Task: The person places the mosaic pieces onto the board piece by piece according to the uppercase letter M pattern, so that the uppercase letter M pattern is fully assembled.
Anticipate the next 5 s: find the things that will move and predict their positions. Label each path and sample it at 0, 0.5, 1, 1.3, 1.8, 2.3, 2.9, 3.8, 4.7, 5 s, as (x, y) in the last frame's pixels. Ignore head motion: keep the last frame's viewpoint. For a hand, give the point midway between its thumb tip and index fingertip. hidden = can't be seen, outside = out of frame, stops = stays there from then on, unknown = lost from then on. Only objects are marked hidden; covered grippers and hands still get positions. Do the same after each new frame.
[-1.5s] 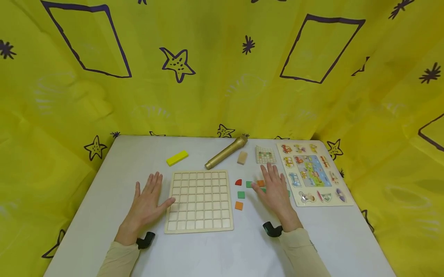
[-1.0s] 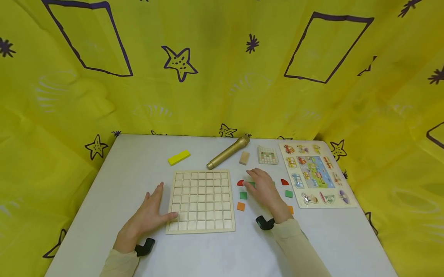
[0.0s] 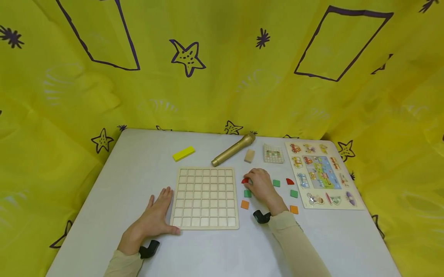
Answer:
red quarter-circle mosaic tile: (245, 181) (241, 179) (230, 176) (221, 176) (202, 180) (192, 184) stops
right hand: (247, 182) (243, 180) (232, 176) (223, 176) (204, 180) (194, 184) (191, 187) (191, 187) (196, 184) (211, 179)

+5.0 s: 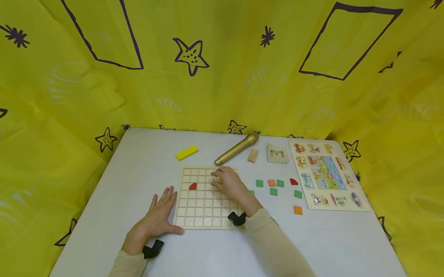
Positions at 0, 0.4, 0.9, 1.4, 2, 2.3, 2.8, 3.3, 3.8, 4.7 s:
green square mosaic tile: (259, 183) (259, 183) (259, 183) (259, 183) (260, 183) (260, 181) (260, 179) (252, 174) (239, 172) (214, 179)
right hand: (214, 179) (247, 172) (265, 177) (263, 183) (263, 185) (264, 184) (263, 180) (256, 175) (242, 173) (216, 179)

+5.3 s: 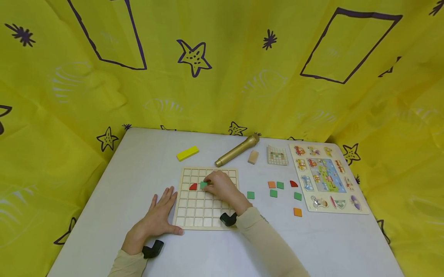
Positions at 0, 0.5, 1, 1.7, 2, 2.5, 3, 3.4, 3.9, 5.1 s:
right hand: (206, 186) (204, 187) (204, 188) (203, 188) (209, 184) (226, 180) (253, 178) (267, 181) (273, 183) (274, 184)

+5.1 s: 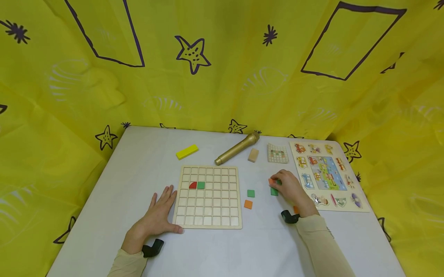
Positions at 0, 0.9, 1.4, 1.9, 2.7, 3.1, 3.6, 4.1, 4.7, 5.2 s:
orange square mosaic tile: (272, 182) (262, 176) (245, 175) (224, 180) (210, 185) stops
right hand: (274, 183) (264, 176) (247, 176) (224, 181) (210, 186) (210, 186) (211, 185) (229, 178) (263, 176) (282, 181)

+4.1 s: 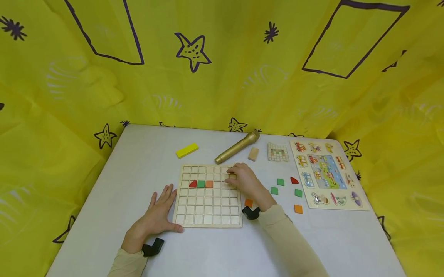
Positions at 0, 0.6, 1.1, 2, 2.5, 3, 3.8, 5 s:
green square mosaic tile: (280, 182) (280, 182) (280, 182) (280, 181) (273, 175) (251, 173) (223, 180) (217, 185)
right hand: (229, 177) (264, 175) (283, 179) (284, 182) (276, 176) (254, 174) (225, 182) (219, 185)

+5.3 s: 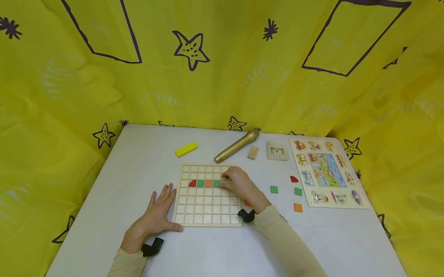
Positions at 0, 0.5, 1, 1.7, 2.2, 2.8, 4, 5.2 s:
red quarter-circle mosaic tile: (294, 179) (294, 179) (294, 179) (294, 179) (293, 178) (287, 174) (228, 182) (224, 183)
right hand: (224, 181) (259, 175) (291, 177) (295, 180) (296, 180) (290, 175) (228, 185) (228, 182)

